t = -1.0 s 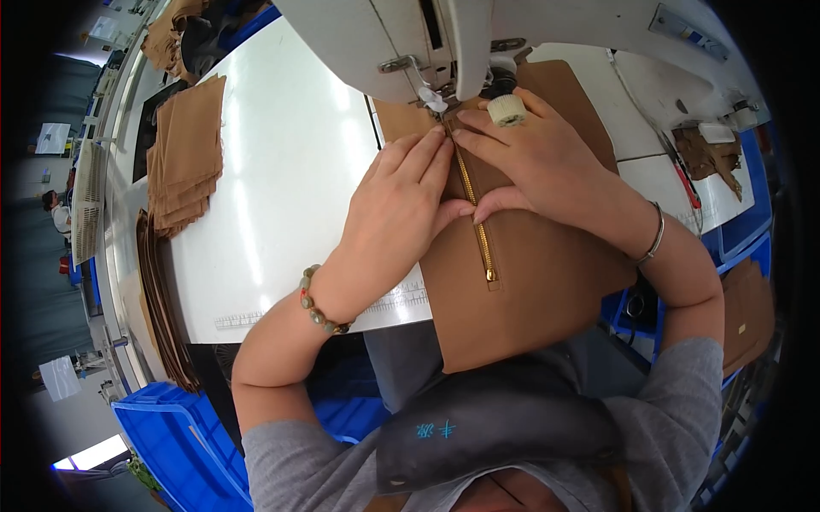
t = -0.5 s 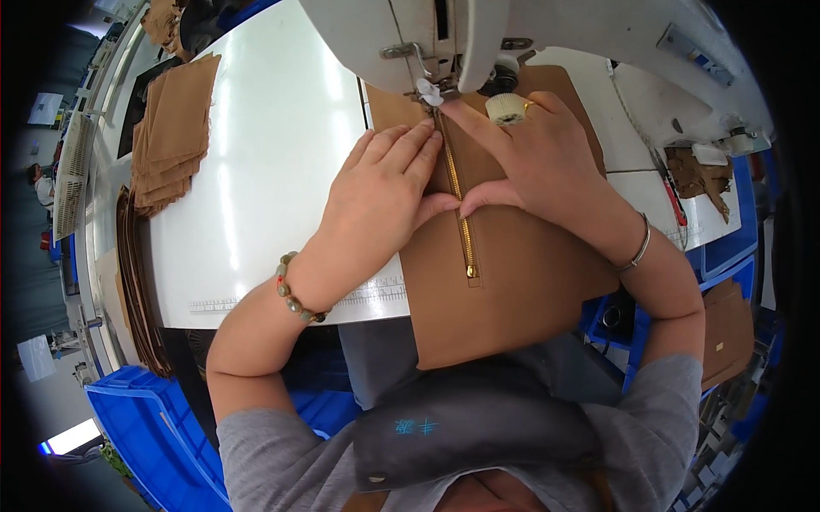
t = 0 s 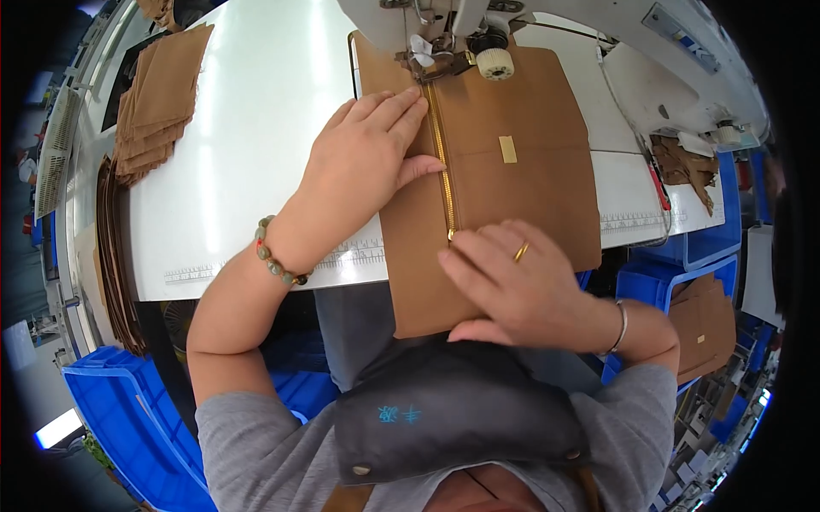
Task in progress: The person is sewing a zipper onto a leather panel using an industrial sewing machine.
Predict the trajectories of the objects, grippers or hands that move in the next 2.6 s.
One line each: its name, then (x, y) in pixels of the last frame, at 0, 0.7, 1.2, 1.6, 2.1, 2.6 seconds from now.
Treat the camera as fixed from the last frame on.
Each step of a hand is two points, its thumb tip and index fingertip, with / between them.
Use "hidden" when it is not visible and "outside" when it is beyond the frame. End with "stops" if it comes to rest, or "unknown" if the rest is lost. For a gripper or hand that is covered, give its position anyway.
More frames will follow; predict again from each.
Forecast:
left hand: (431, 165)/(418, 100) (413, 257)/(417, 239) (432, 280)/(445, 251) (453, 276)/(456, 259) (440, 285)/(455, 270) (441, 301)/(458, 273)
right hand: (464, 316)/(449, 242) (510, 279)/(475, 245) (506, 303)/(482, 254) (628, 155)/(599, 135) (570, 246)/(554, 237) (565, 252)/(560, 248)

